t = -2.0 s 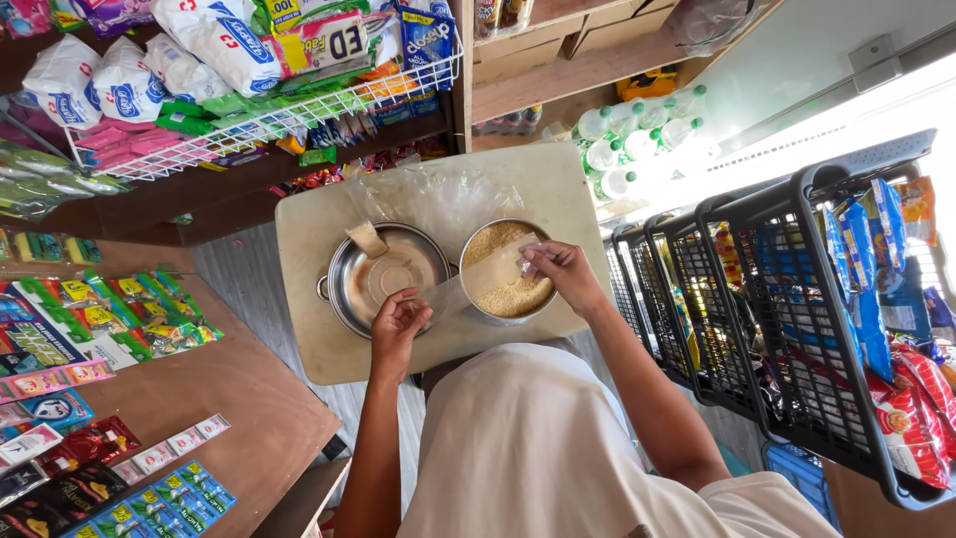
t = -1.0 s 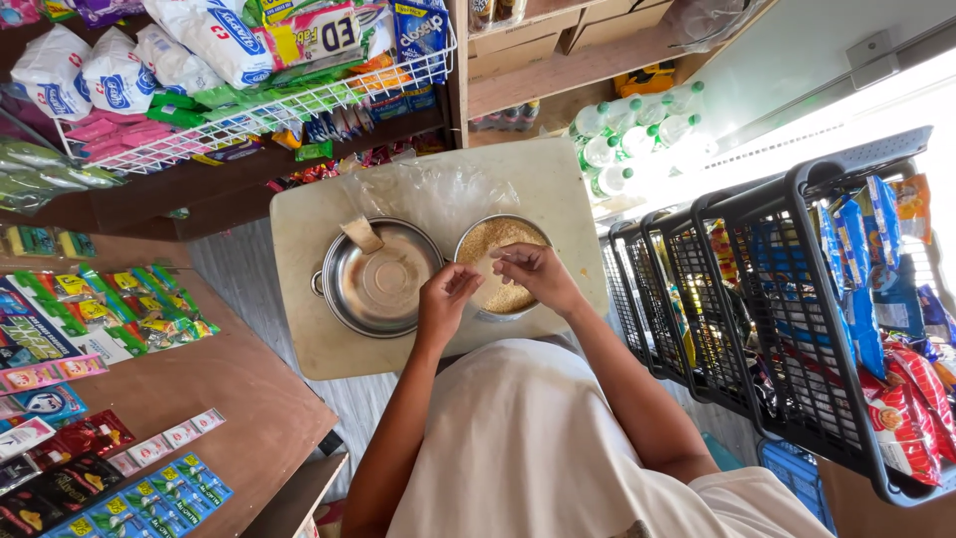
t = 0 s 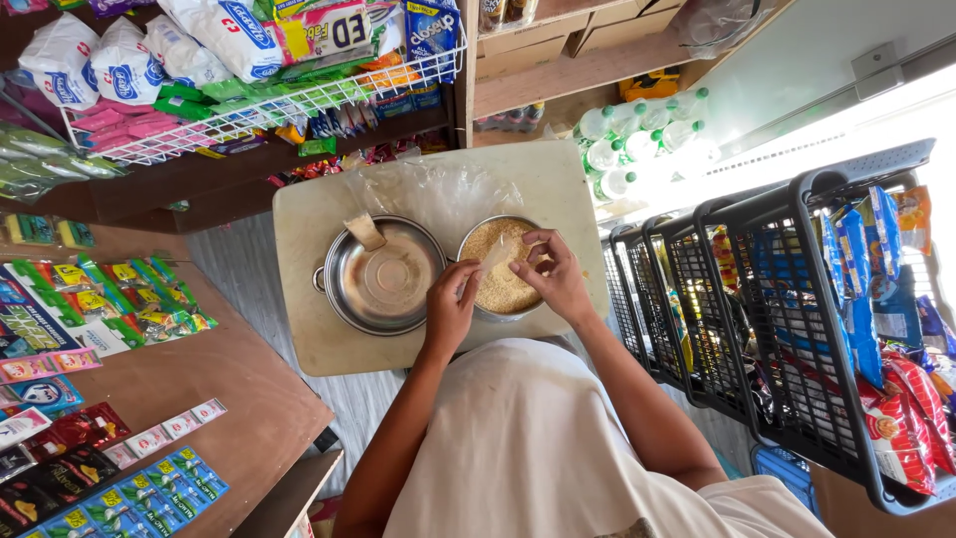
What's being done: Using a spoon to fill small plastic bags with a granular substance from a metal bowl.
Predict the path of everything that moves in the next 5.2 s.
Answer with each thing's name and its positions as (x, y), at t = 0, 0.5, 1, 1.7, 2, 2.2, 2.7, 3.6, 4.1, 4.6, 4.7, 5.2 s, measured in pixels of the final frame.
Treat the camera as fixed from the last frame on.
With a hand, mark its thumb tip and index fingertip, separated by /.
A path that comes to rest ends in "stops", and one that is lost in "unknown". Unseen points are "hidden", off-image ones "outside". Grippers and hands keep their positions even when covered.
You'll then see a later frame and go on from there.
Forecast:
small clear plastic bag: (490, 262) (493, 262) (493, 261) (493, 266) (494, 265) (493, 266) (485, 267) (489, 282) (488, 286) (485, 282) (479, 282) (470, 279)
left hand: (477, 273)/(478, 266) (478, 272)/(480, 267) (480, 275)/(479, 271) (481, 281)/(476, 275) (482, 280)/(477, 276) (477, 281)/(472, 274) (493, 283)/(475, 246) (498, 297)/(490, 276) (509, 294)/(499, 268) (497, 294)/(485, 272) (494, 289)/(480, 274) (483, 281)/(468, 269)
right hand: (516, 262)/(526, 243) (503, 272)/(513, 243) (504, 269)/(513, 256) (502, 268)/(508, 255) (508, 261)/(512, 255) (501, 281)/(509, 265) (501, 269)/(504, 264) (517, 274)/(515, 270) (503, 294)/(500, 284) (516, 283)/(521, 268) (537, 261)/(538, 256) (531, 268)/(528, 261)

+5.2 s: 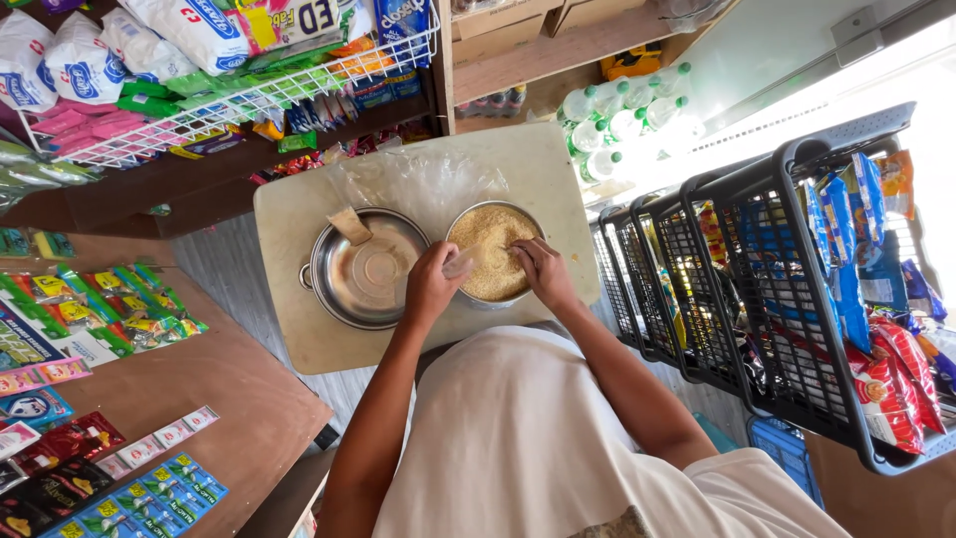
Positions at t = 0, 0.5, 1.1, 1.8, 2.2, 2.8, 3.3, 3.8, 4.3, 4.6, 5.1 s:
metal spoon: (511, 247) (510, 239) (527, 237) (514, 240) (528, 231) (530, 236) (515, 243) (508, 250) (528, 255) (522, 257) (526, 243)
left hand: (471, 267)/(454, 255) (466, 262)/(454, 253) (465, 263)/(458, 249) (485, 263)/(471, 243) (474, 264)/(463, 247) (473, 262)/(462, 246) (481, 268)/(469, 247) (481, 265)/(468, 245) (468, 272)/(457, 256) (467, 275)/(455, 259) (474, 273)/(462, 253)
right hand: (519, 252)/(515, 245) (523, 232)/(522, 231) (571, 218)/(558, 226) (542, 241)/(537, 237) (550, 223)/(544, 225) (572, 221)/(558, 228) (553, 224)/(541, 231) (534, 254)/(528, 251) (554, 237)/(548, 242) (537, 242)/(531, 249) (573, 222)/(559, 230)

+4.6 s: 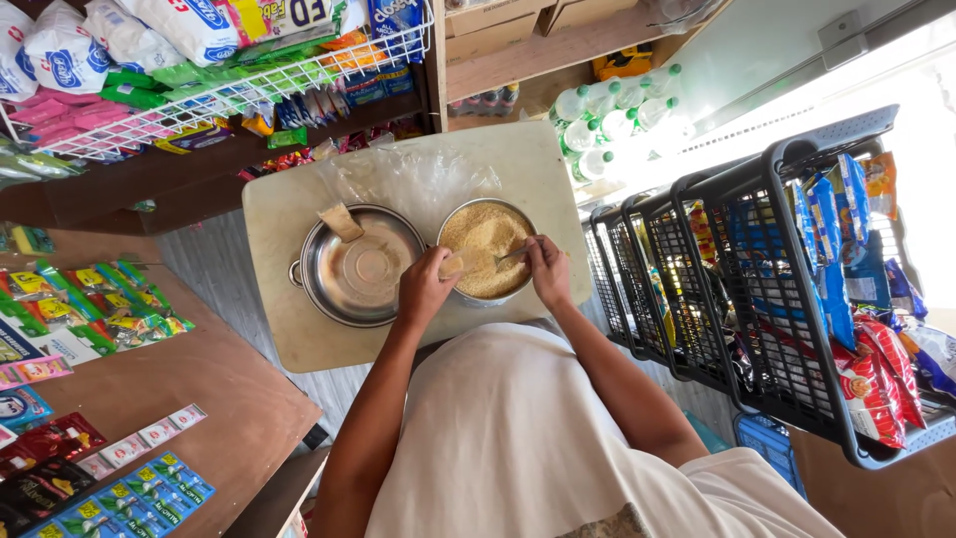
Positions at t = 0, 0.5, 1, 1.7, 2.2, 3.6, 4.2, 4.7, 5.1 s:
metal spoon: (514, 254) (518, 240) (484, 257) (535, 230) (526, 244) (509, 239) (523, 232) (484, 249) (494, 246)
right hand: (528, 240)/(522, 246) (565, 219)/(551, 227) (502, 256)/(497, 250) (555, 224)/(552, 223) (548, 231)/(538, 238) (534, 228)/(529, 231) (562, 217)/(549, 224) (506, 240)/(500, 240) (518, 252)/(516, 250)

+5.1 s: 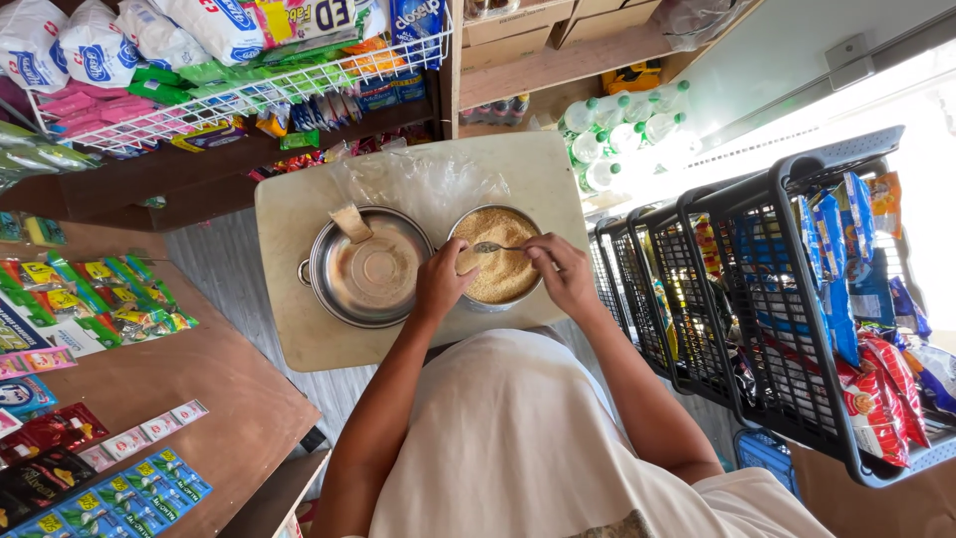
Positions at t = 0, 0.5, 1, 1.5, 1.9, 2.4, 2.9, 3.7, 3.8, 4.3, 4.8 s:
metal spoon: (505, 248) (539, 230) (528, 228) (517, 240) (531, 234) (505, 247) (495, 254) (516, 257) (514, 255) (533, 237) (531, 227)
right hand: (528, 255)/(526, 253) (570, 222)/(559, 226) (549, 228)/(544, 226) (533, 232)/(527, 235) (570, 218)/(557, 226) (537, 229)/(528, 234) (516, 266)/(511, 260) (531, 243)/(529, 247) (530, 242)/(527, 246) (568, 222)/(554, 230) (571, 203)/(559, 213)

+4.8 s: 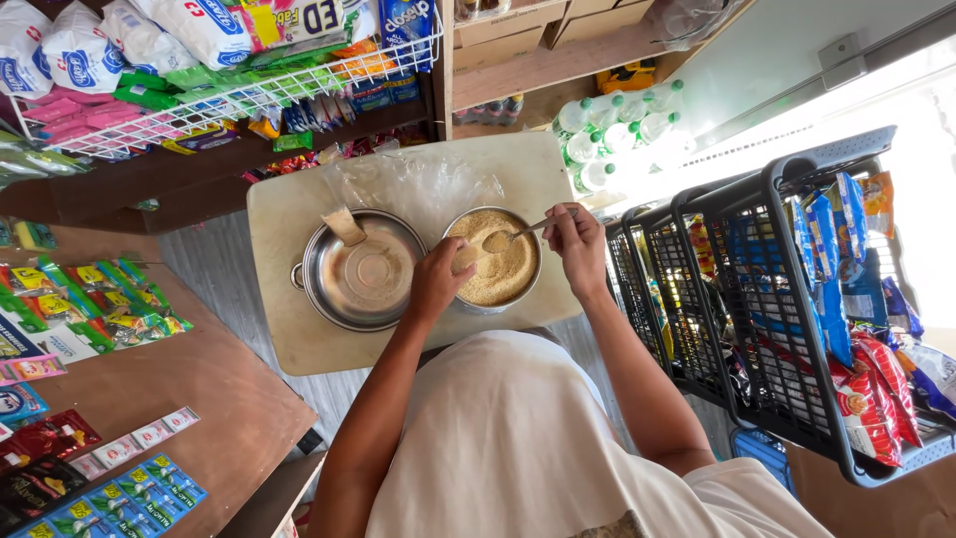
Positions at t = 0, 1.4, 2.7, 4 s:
right hand: (562, 207)/(549, 217) (565, 228)/(551, 232) (575, 228)/(561, 235) (570, 236)/(560, 238)

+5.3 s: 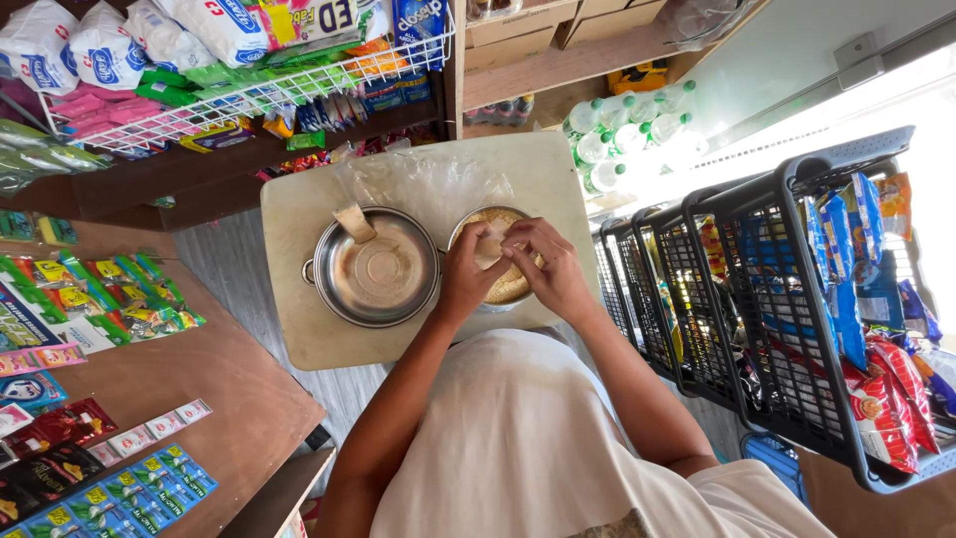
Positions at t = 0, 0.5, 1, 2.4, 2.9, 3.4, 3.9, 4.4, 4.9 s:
small clear plastic bag: (490, 245) (498, 244) (508, 238) (509, 254) (499, 259) (490, 239) (496, 246) (517, 237) (496, 275)
left hand: (512, 252)/(489, 228) (514, 259)/(502, 223) (505, 239)/(507, 231) (501, 281)/(505, 268) (497, 266)/(493, 256) (480, 245)/(489, 239) (486, 255)/(495, 240) (505, 289)/(508, 264) (487, 275)/(502, 267)
right hand: (508, 250)/(509, 243) (533, 245)/(535, 238) (536, 232)/(541, 186) (509, 253)/(486, 239) (502, 261)/(481, 236) (504, 254)/(494, 246) (505, 250)/(495, 248) (519, 237)/(510, 228) (521, 282)/(496, 263)

